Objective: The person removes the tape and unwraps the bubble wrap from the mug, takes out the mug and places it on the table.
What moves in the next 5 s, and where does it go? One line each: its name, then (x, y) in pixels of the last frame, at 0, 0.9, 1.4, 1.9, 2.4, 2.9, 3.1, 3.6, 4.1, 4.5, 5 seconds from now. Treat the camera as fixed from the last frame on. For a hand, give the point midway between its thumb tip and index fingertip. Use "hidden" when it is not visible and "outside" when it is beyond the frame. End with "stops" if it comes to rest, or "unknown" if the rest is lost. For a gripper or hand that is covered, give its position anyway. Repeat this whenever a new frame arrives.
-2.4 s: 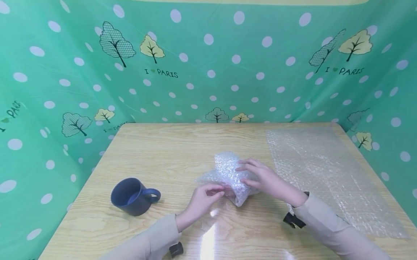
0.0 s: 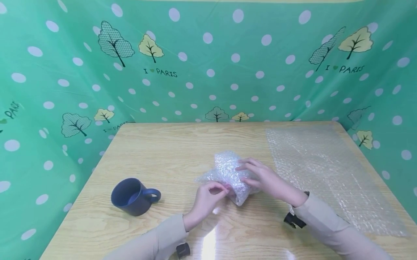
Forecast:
left hand: (226, 193) (226, 192) (225, 194) (224, 195) (225, 192) (225, 193) (226, 195) (225, 195) (222, 196) (217, 193) (213, 185)

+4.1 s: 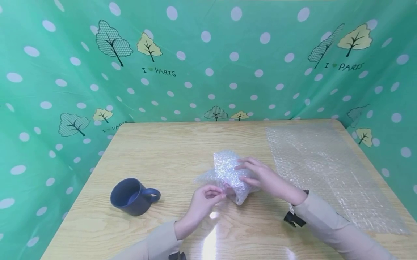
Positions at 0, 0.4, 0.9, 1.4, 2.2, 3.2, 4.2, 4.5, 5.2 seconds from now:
clear bubble wrap sheet: (230, 176) (230, 175) (231, 175) (232, 175) (233, 175) (234, 175) (238, 175) (240, 175) (243, 172)
left hand: (222, 195) (217, 192) (213, 184) (212, 179) (217, 183) (225, 185) (228, 182) (230, 183) unknown
right hand: (236, 176) (236, 176) (236, 176) (236, 175) (237, 178) (239, 175) (243, 167) (244, 163) (251, 155)

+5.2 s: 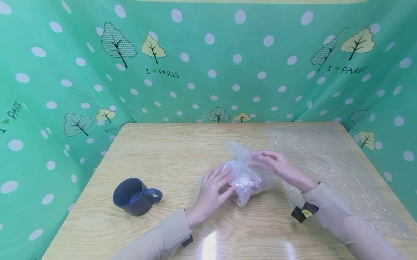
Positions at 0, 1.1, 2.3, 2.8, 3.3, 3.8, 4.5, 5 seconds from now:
clear bubble wrap sheet: (245, 173) (249, 169) (252, 166) (253, 166) (253, 165) (253, 165) (253, 166) hidden
right hand: (253, 157) (258, 143) (266, 135) (270, 135) (273, 136) (273, 137) (275, 136) (280, 138)

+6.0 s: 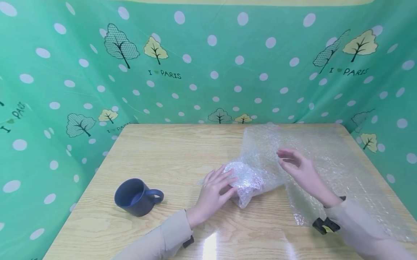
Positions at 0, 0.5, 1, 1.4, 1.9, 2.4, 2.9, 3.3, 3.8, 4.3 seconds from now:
right hand: (278, 157) (268, 170) (261, 178) (257, 181) (254, 183) (251, 182) (249, 180) stops

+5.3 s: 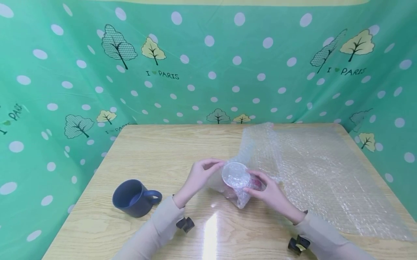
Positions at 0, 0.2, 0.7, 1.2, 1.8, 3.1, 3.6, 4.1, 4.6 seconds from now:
clear bubble wrap sheet: (247, 165) (246, 164) (243, 163) (240, 161) (238, 160) stops
left hand: (221, 164) (219, 161) (214, 154) (210, 149) (205, 146) (196, 145) (195, 146) (193, 149) (193, 150)

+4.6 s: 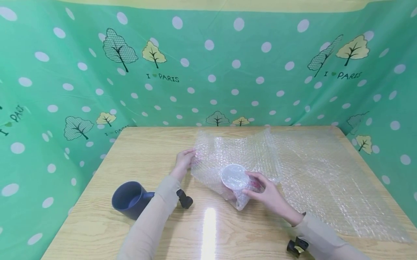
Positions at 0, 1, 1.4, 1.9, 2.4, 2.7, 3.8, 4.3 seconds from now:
left hand: (192, 152) (189, 147) (194, 148) (206, 154) (217, 167) (221, 173) (224, 180) (224, 180)

